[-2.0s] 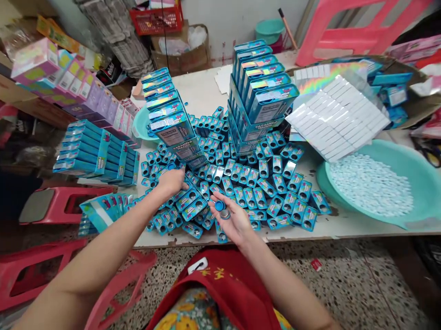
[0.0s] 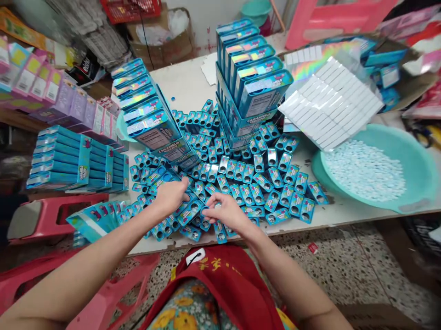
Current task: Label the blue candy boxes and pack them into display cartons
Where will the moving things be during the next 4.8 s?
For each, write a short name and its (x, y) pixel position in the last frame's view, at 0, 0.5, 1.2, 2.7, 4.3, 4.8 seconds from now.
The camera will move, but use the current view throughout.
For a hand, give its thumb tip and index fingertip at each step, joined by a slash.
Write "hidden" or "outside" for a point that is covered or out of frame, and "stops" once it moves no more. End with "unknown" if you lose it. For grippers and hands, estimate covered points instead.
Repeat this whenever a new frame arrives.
filled blue display carton: (179, 197) (179, 197) (177, 194) (261, 185) (258, 188) (258, 188)
stack of filled blue display cartons: (152, 117) (152, 117) (152, 117) (152, 117) (152, 117) (158, 130)
left hand: (187, 197)/(186, 187) (186, 197)/(183, 190) (143, 160)/(162, 171) (260, 193)/(242, 177) unknown
right hand: (201, 211)/(208, 205) (191, 211)/(191, 196) (178, 233)/(192, 221) (276, 153)/(270, 149) (335, 123)/(340, 118) (180, 120)/(177, 131)

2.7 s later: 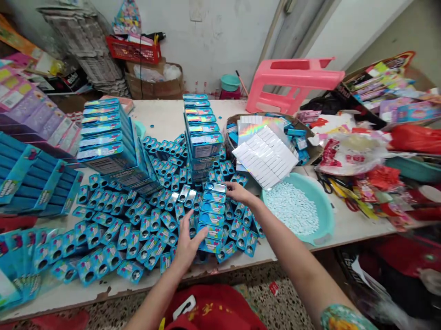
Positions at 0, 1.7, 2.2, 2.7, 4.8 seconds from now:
stack of filled blue display cartons: (117, 147) (117, 147) (120, 157) hidden (116, 148)
right hand: (224, 189)/(222, 184) (258, 172)/(264, 169) (142, 152)/(140, 159) unknown

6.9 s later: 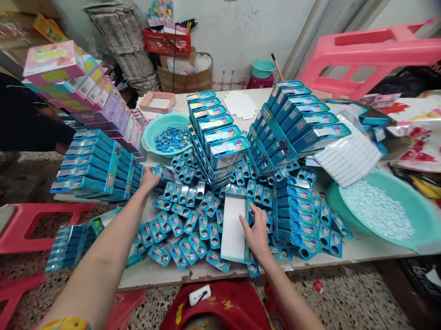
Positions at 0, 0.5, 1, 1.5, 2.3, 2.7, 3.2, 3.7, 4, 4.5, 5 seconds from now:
blue display carton with white interior: (235, 227) (235, 228) (244, 240) (246, 241) (242, 237) (241, 237) (241, 236) (244, 236) (243, 243) (246, 231) (248, 230)
bunch of blue candy boxes: (163, 172) (177, 209) (249, 212) (244, 209) stops
bunch of blue candy boxes: (176, 192) (176, 192) (176, 192) (176, 192) (177, 192) (176, 191) (173, 186) (197, 220) (252, 254) (250, 242) (251, 240)
left hand: (163, 175)/(153, 169) (165, 208)/(172, 182) (240, 217)/(257, 209) (248, 212)/(247, 188) (180, 197)/(170, 194) (182, 197)/(176, 194) (177, 193)/(175, 195) (186, 226)/(184, 227) (238, 252)/(242, 254) (243, 249)/(244, 246) (242, 248)/(244, 248)
right hand: (243, 217)/(250, 205) (249, 236)/(248, 221) (258, 236)/(253, 222) (242, 229)/(255, 204) (243, 234)/(261, 216) (244, 233)/(256, 216) (246, 233)/(251, 218) (257, 233)/(254, 220) (265, 250)/(258, 235) (266, 251)/(260, 234) (269, 248)/(268, 228)

